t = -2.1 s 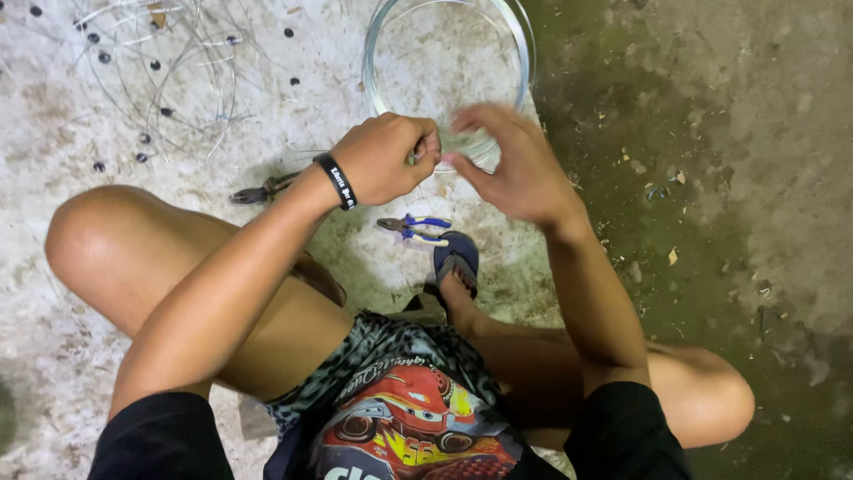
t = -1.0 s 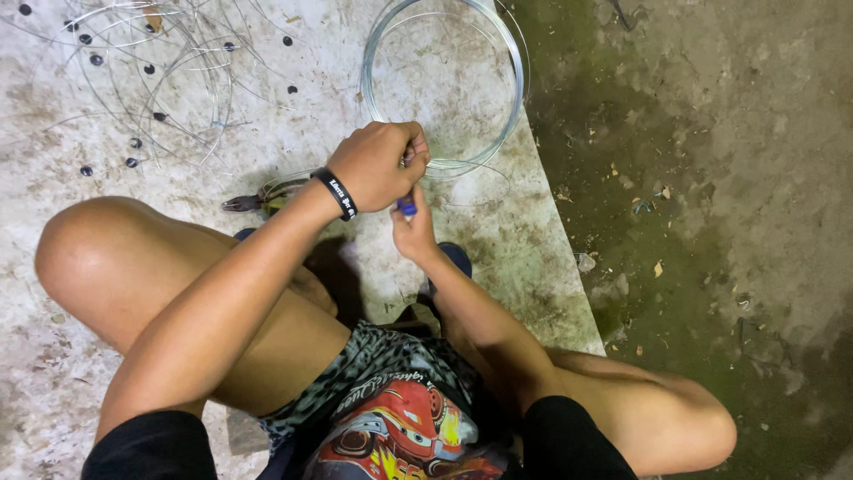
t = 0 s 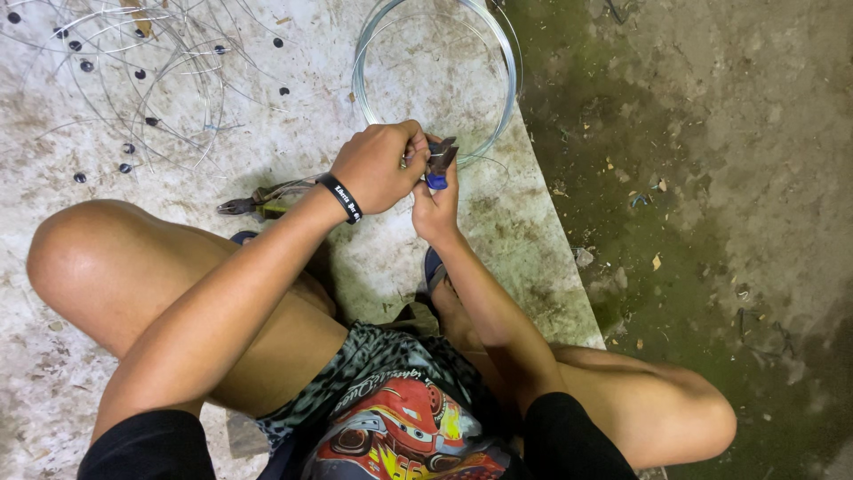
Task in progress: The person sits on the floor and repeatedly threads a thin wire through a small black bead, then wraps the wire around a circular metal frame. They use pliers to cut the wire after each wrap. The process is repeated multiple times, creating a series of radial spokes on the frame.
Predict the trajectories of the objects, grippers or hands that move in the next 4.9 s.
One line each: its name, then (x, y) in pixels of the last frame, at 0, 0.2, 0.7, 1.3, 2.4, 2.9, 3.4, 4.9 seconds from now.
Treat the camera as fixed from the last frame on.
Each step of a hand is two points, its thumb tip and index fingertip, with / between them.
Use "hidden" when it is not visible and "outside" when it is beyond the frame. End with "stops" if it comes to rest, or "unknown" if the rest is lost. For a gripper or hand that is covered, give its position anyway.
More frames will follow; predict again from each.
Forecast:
blue-handled pliers: (439, 168) (439, 168) (437, 171) (443, 179) (442, 155) (437, 142) (410, 174) (410, 291)
thin silver wire strands: (433, 153) (434, 154) (433, 158) (437, 164) (419, 110) (425, 98) (419, 173) (440, 117)
left hand: (425, 153)/(416, 153) (426, 156)/(417, 156) (425, 158)/(418, 158) (434, 167)/(425, 166) (419, 108)/(411, 100) (423, 90)/(420, 89) (416, 181)/(420, 170) (421, 116)/(426, 106)
right hand: (419, 177)/(426, 138) (419, 176)/(427, 140) (417, 178)/(423, 145) (415, 174)/(417, 171) (416, 149)/(429, 159) (415, 143)/(430, 151) (382, 201)/(397, 187) (483, 169)/(471, 154)

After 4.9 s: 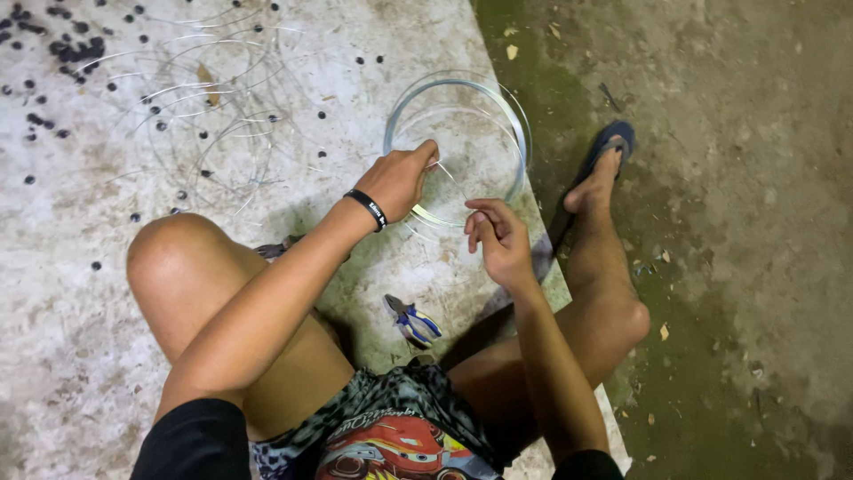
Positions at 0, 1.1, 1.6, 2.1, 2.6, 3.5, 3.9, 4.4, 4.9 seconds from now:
thin silver wire strands: (441, 168) (496, 218) (450, 223) (462, 228) (446, 232) (471, 218) (481, 221) (480, 234) (485, 240)
left hand: (425, 167)/(430, 159) (431, 200)/(413, 211) (444, 206)/(447, 221) (435, 189)/(457, 205) (448, 172)/(455, 185) (469, 208)/(476, 193) (479, 231)/(485, 213) (480, 248)/(485, 233) (482, 255)/(490, 239)
right hand: (476, 212)/(466, 199) (505, 221)/(512, 217) (448, 255)/(442, 247) (479, 204)/(472, 188) (462, 267)/(446, 259) (507, 216)/(500, 209) (498, 197)/(490, 188) (493, 201)/(485, 197) (495, 233)/(502, 203)

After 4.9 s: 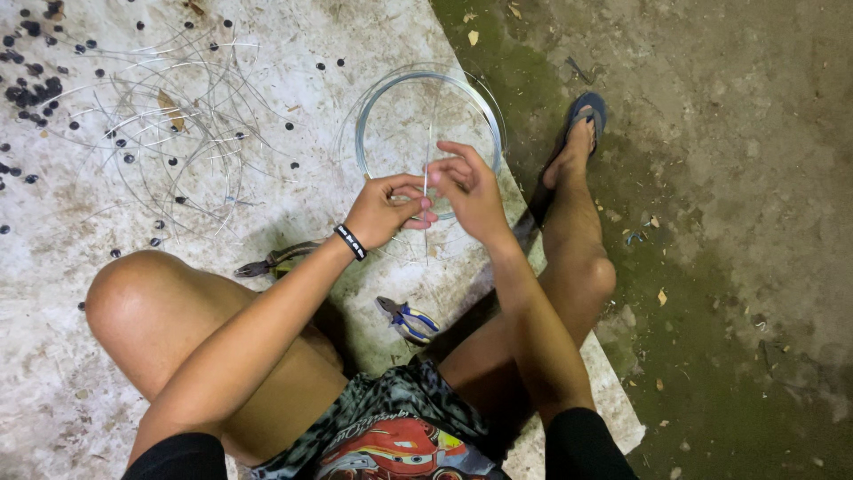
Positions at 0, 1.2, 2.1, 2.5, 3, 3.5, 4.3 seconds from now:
left hand: (425, 202)/(433, 187) (414, 191)/(420, 172) (414, 193)/(419, 171) (414, 185)/(418, 164) (415, 188)/(420, 164) (420, 193)/(423, 181) (422, 191)/(426, 176)
right hand: (432, 176)/(437, 148) (422, 244)/(417, 219) (420, 241)/(418, 223) (416, 231)/(424, 227) (422, 224)/(420, 224) (420, 222)/(418, 223) (426, 223)/(426, 213)

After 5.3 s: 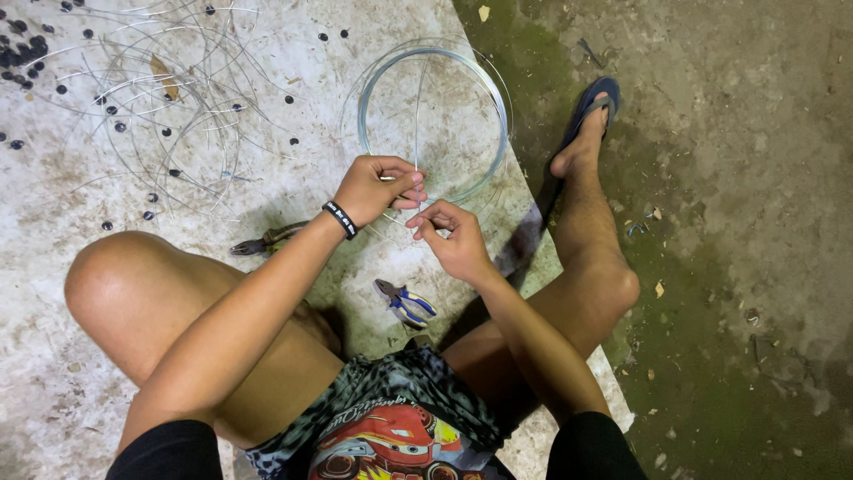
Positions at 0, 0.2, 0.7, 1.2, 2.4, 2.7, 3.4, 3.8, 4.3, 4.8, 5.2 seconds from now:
thin silver wire strands: (417, 173) (415, 173) (398, 166) (397, 165) (352, 183) (360, 187) (361, 169) (351, 171) (386, 150) (395, 165) (383, 174)
left hand: (416, 180)/(421, 176) (416, 172)/(420, 175) (399, 142)/(401, 142) (400, 145)/(402, 146) (335, 204)/(338, 206) (332, 207)/(334, 213) (335, 185)/(343, 187) (351, 172)/(353, 180) (347, 157)/(343, 168) (370, 164)/(371, 168) (375, 179)/(374, 179)
right hand: (422, 223)/(419, 225) (417, 226)/(415, 227) (406, 229)/(402, 229) (394, 230)/(394, 228) (370, 170)/(392, 178) (403, 166)/(414, 177) (393, 161)/(406, 167) (348, 180)/(372, 183) (449, 139)/(450, 154) (413, 163)/(417, 170) (387, 180)/(396, 188)

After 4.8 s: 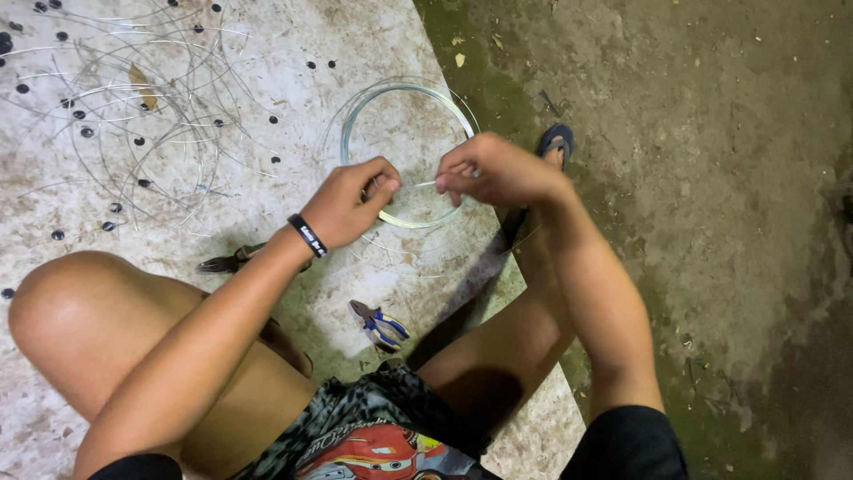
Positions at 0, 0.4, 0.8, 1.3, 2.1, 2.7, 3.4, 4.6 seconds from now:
blue-handled pliers: (378, 325) (378, 325) (378, 325) (378, 325) (378, 325) (365, 326) (413, 251) (413, 237)
thin silver wire strands: (417, 185) (403, 193) (412, 192) (408, 195) (391, 199) (384, 198) (401, 225) (403, 231)
left hand: (395, 184)/(393, 187) (396, 197)/(393, 197) (399, 193)/(394, 194) (398, 197)/(392, 198) (385, 209)/(385, 208) (374, 203)/(370, 207) (391, 224)/(393, 222) (391, 238)/(389, 233)
right hand: (436, 185)/(437, 191) (407, 198)/(412, 206) (434, 194)/(432, 202) (419, 198)/(425, 202) (399, 207)/(398, 201) (356, 346)/(371, 309) (400, 263)/(402, 230) (395, 247)/(393, 225)

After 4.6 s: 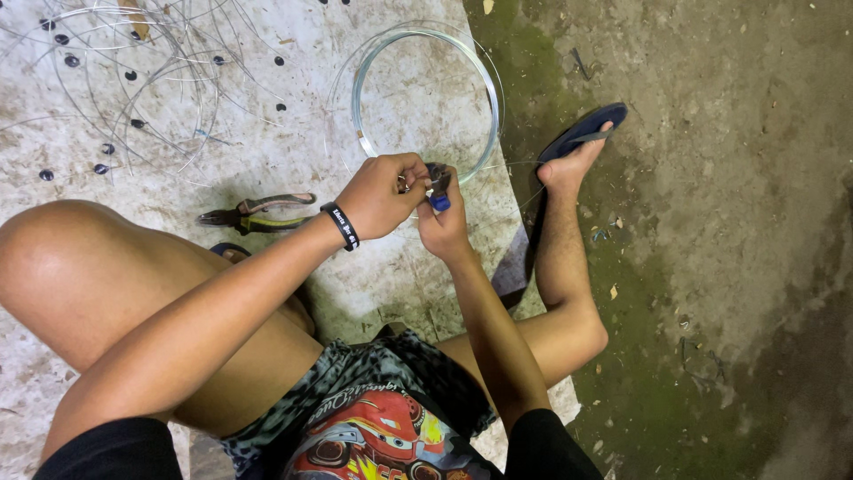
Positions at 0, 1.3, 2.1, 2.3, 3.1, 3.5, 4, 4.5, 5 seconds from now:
blue-handled pliers: (439, 191) (446, 183) (416, 184) (410, 185) (398, 245) (391, 294) stops
thin silver wire strands: (435, 181) (438, 170) (429, 153) (433, 151) (408, 127) (409, 143) (394, 157) (401, 150) (405, 125)
left hand: (424, 187)/(420, 182) (429, 161)/(426, 164) (415, 143)/(423, 142) (419, 161)/(416, 165) (400, 136)/(399, 142) (399, 154)/(400, 164) (388, 150)/(391, 164) (400, 163)/(401, 174) (386, 150)/(388, 158)
right hand: (422, 199)/(423, 174) (424, 171)/(431, 172) (408, 182)/(419, 175) (410, 186)/(419, 177) (395, 257)/(396, 236) (379, 218)/(384, 186) (359, 208)/(352, 198) (316, 71)/(315, 53) (458, 130)/(493, 96)

